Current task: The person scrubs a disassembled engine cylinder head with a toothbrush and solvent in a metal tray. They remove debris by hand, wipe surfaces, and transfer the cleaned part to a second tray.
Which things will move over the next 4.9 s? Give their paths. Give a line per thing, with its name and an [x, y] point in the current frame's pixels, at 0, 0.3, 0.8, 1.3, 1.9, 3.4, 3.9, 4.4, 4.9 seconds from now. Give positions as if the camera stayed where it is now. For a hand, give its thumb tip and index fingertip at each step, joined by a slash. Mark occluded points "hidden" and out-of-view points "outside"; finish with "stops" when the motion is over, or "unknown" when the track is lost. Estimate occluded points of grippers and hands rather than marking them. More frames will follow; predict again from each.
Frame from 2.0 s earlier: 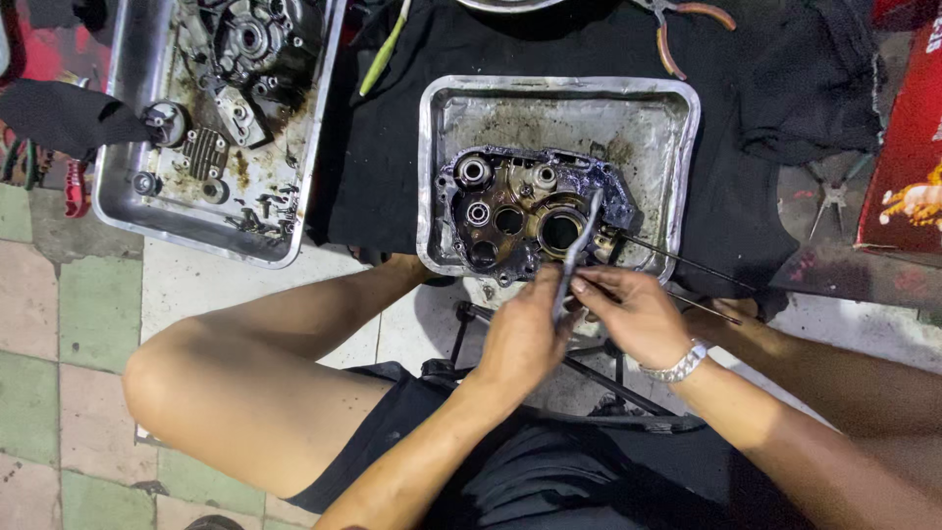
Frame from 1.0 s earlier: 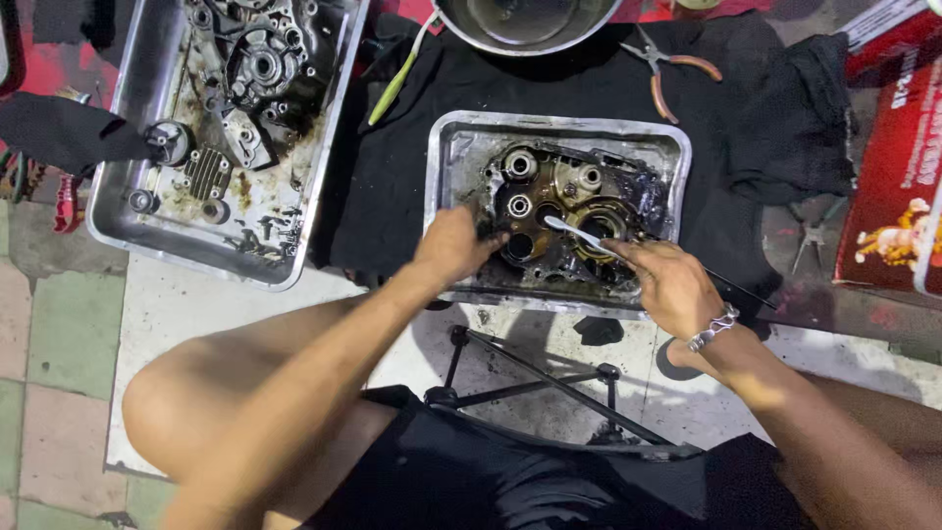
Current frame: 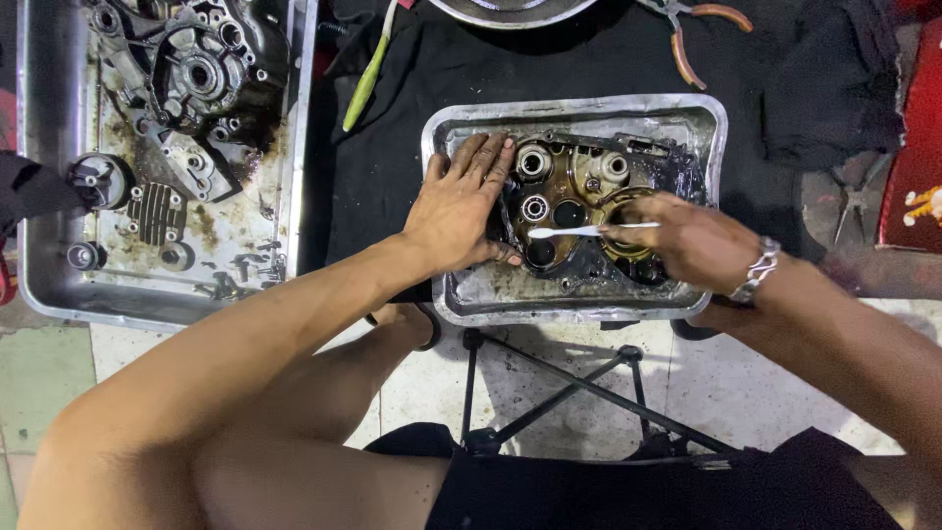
white toothbrush: [596, 230] [590, 222] [601, 209] [584, 214] [588, 205] [600, 192] [573, 196] [578, 216] [580, 193]
left hand: [509, 267]/[506, 138] [506, 264]/[508, 139] [512, 268]/[508, 137] [514, 265]/[510, 140] [518, 265]/[511, 135] [520, 257]/[514, 125] stops
right hand: [651, 220]/[603, 221] [652, 226]/[603, 223] [658, 218]/[603, 207] [634, 231]/[584, 214] [630, 234]/[589, 209] [647, 239]/[603, 196] [575, 258]/[574, 217] [584, 274]/[577, 232] [563, 242]/[562, 249]

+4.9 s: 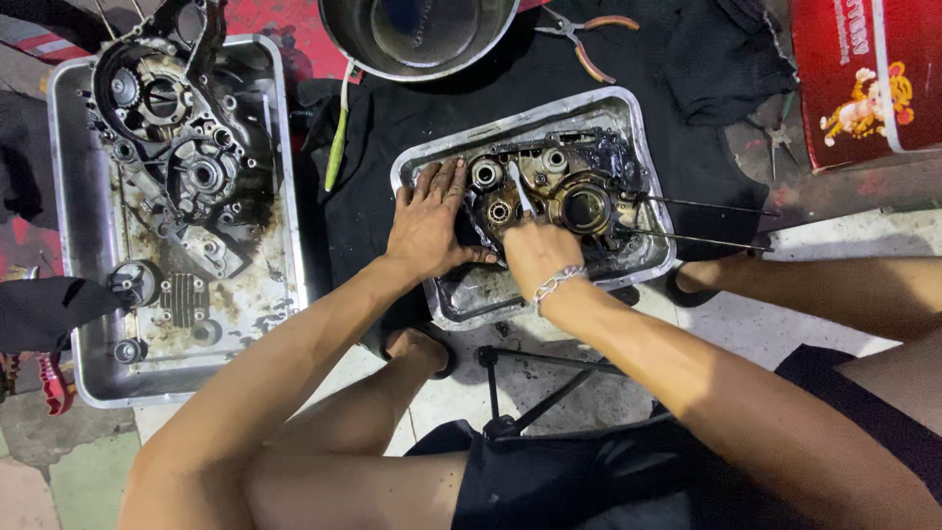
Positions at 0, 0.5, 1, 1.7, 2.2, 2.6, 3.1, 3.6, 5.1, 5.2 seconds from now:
white toothbrush: [527, 205] [563, 224] [626, 215] [642, 209] [629, 202] [609, 199] [628, 195] [648, 236] [668, 245] [657, 243]
right hand: [526, 249]/[527, 257] [599, 268]/[585, 245] [665, 253]/[633, 224] [678, 250]/[650, 214] [677, 253]/[644, 215] [669, 246]/[627, 204] [679, 242]/[641, 202] [691, 267]/[656, 240] [695, 278]/[682, 257] [691, 278]/[674, 258]

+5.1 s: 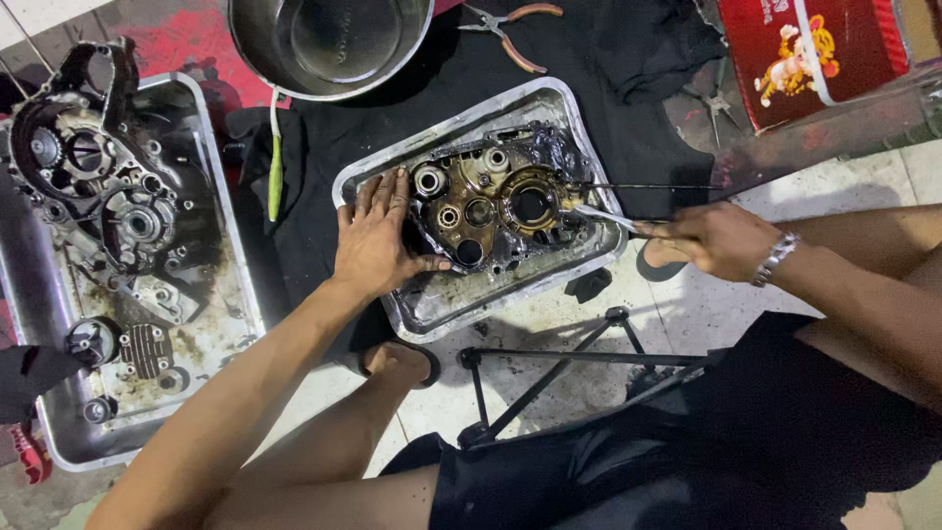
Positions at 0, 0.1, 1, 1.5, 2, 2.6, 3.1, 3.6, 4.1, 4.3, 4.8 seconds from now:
white toothbrush: [626, 222] [616, 222] [600, 222] [579, 225] [594, 222] [581, 223] [582, 219] [594, 202] [605, 222] [622, 222] [604, 220]
left hand: [446, 275]/[398, 169] [446, 276]/[400, 169] [493, 286]/[405, 200] [491, 285]/[402, 203] [492, 286]/[402, 200] [489, 288]/[404, 202] [491, 287]/[402, 203] [492, 286]/[404, 200] stops
right hand: [656, 252]/[642, 233] [653, 252]/[636, 233] [655, 247]/[608, 219] [650, 214]/[597, 219] [659, 235]/[618, 215] [639, 200]/[608, 213] [643, 196]/[603, 206] [655, 169]/[626, 187] [650, 259]/[633, 230] [652, 255]/[648, 235] [643, 247]/[616, 229]

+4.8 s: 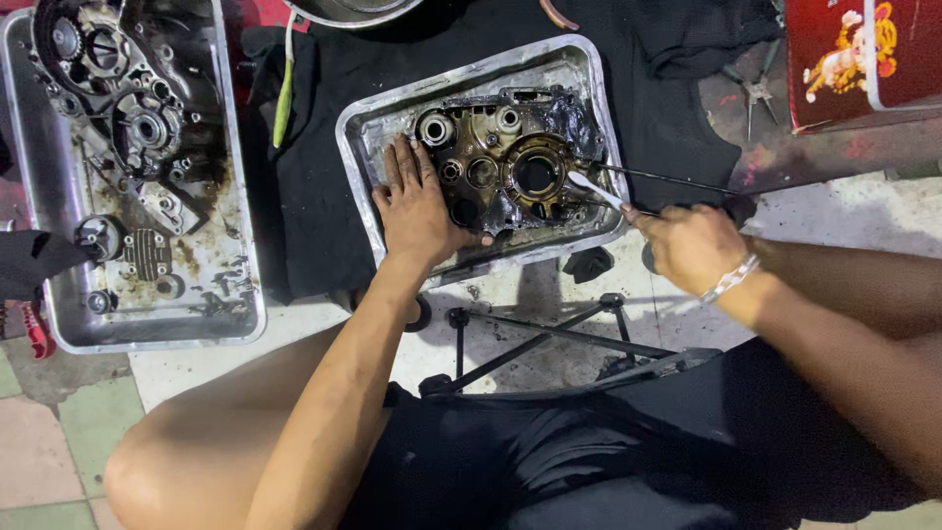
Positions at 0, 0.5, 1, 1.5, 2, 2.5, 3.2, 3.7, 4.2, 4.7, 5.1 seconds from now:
white toothbrush: [615, 202] [624, 189] [616, 191] [611, 189] [599, 184] [605, 183] [597, 168] [587, 177] [579, 172] [607, 181] [608, 182]
right hand: [650, 238]/[626, 213] [656, 234]/[629, 196] [647, 237]/[626, 194] [623, 222]/[609, 191] [609, 213]/[598, 182] [614, 219]/[602, 178] [600, 204]/[596, 164] [594, 207]/[593, 178] [582, 193]/[573, 169] [622, 183]/[597, 167] [625, 187]/[607, 173]

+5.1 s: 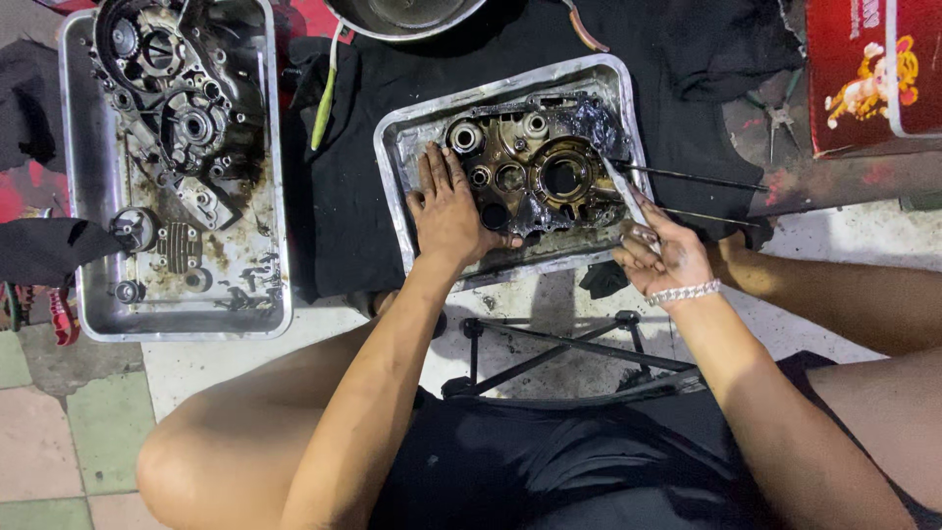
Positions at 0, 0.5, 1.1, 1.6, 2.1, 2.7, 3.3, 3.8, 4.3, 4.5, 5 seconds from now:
white toothbrush: [630, 202] [630, 187] [628, 187] [606, 231] [607, 201] [658, 188] [619, 181] [598, 183] [562, 191] [582, 193] [678, 151]
left hand: [519, 247]/[441, 147] [517, 245]/[441, 148] [516, 245]/[442, 146] [517, 245]/[442, 146] [517, 248]/[441, 150] [517, 245]/[440, 145] [517, 246]/[441, 147] [515, 247]/[439, 146] [515, 246]/[437, 145] [515, 246]/[439, 146] [519, 234]/[461, 138]
right hand: [647, 207]/[628, 193] [635, 232]/[631, 192] [632, 230]/[630, 188] [605, 265]/[603, 239] [614, 249]/[612, 226] [674, 273]/[663, 199] [653, 220]/[629, 184] [628, 224]/[606, 188] [581, 240]/[569, 206] [609, 236]/[584, 199] [693, 201]/[704, 165]

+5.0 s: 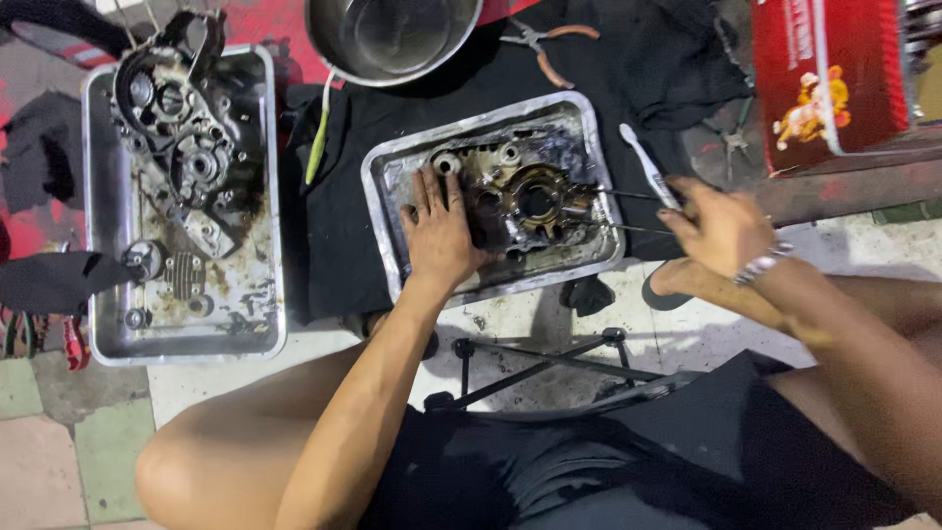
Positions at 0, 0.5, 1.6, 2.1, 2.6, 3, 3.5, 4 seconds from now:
small wet dark rag: [561, 150] [556, 159] [561, 154] [560, 162] [557, 151] [571, 170] [548, 120] [547, 165]
left hand: [505, 256]/[447, 170] [550, 193]/[561, 174] [555, 183]/[559, 156] [557, 184]/[557, 164] [545, 168]/[547, 163] [550, 181]/[556, 178] [542, 124]/[537, 127] [541, 198]/[533, 159]
right hand: [665, 218]/[673, 185] [624, 205]/[640, 172] [580, 221]/[586, 194] [573, 221]/[587, 205] stops

